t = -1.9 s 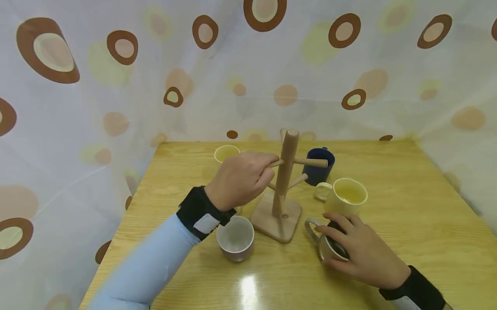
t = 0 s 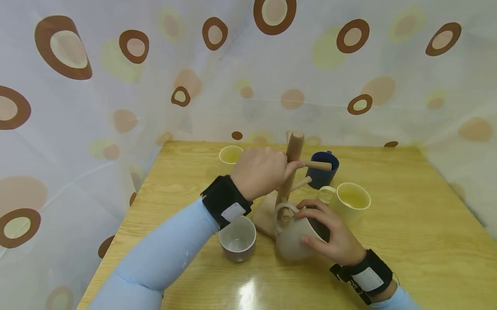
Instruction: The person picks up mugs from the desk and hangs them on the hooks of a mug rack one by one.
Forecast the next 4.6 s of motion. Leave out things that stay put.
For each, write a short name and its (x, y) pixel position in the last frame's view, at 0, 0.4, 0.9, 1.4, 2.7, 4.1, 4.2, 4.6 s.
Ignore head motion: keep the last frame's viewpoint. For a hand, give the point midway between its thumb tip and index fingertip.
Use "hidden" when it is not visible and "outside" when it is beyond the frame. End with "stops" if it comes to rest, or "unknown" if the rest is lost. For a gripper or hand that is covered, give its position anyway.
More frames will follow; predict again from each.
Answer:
large gray mug: (299, 238) (293, 230) (292, 231) (288, 231) (281, 227) stops
pale yellow mug: (349, 202) (349, 202) (349, 202) (349, 202) (349, 202) (338, 207) (335, 204) (325, 190)
left hand: (290, 171) (291, 171) (305, 150) (307, 159) (303, 155) (304, 156) stops
right hand: (302, 224) (298, 217) (297, 218) (298, 219) (331, 190) (341, 199) (337, 197) (326, 187)

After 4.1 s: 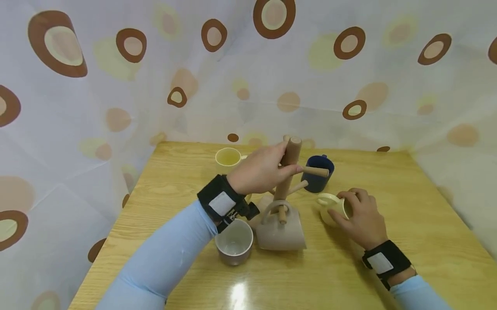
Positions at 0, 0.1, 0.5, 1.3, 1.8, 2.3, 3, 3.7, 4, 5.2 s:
pale yellow mug: (335, 210) (333, 207) (324, 193) (307, 201) (307, 200) (305, 200) (306, 199) (311, 202) stops
left hand: (303, 159) (301, 160) (303, 163) (303, 161) (304, 160) (304, 158) (303, 158) (296, 150) (288, 152) (233, 191)
right hand: (337, 202) (333, 200) (322, 189) (307, 198) (307, 194) (305, 193) (308, 181) (299, 142) (285, 143) (287, 153)

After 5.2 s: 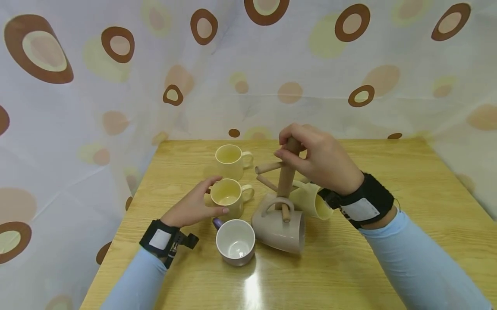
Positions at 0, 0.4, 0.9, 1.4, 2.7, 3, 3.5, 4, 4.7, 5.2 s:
pale yellow mug: (228, 198) (232, 197) (233, 199) (232, 184) (245, 195) (232, 183) (240, 184) (254, 190) (258, 195) (257, 197)
left hand: (232, 190) (247, 192) (241, 192) (238, 178) (250, 182) (237, 172) (247, 180) (259, 191) (265, 196) (263, 195)

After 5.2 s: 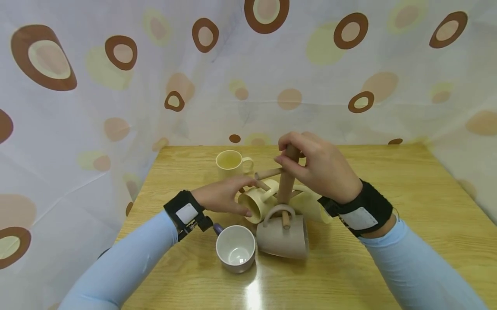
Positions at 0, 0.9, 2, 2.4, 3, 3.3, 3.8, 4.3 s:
purple mug with white interior: (236, 248) (236, 248) (237, 246) (238, 247) (233, 249) (222, 244) (200, 225) (206, 231)
left hand: (263, 200) (240, 226) (251, 242) (252, 243) (246, 244) (233, 231) (200, 204) (217, 217)

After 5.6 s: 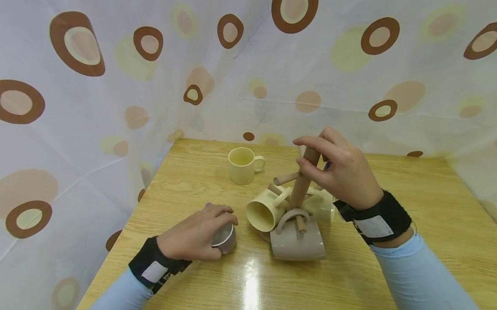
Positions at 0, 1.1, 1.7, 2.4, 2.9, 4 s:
purple mug with white interior: (221, 235) (215, 228) (217, 212) (268, 153) (275, 149) (282, 170)
left hand: (234, 234) (231, 221) (232, 203) (275, 143) (285, 142) (295, 166)

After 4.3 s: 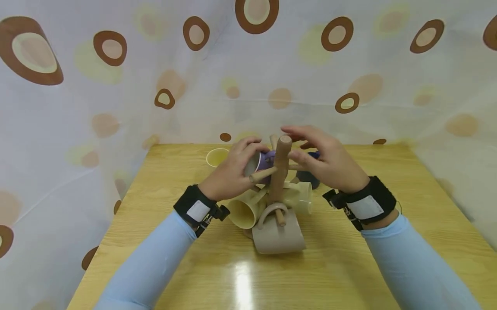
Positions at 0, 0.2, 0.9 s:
purple mug with white interior: (262, 165) (264, 163) (244, 152)
left hand: (276, 162) (277, 159) (301, 151)
right hand: (292, 142) (316, 130) (309, 157)

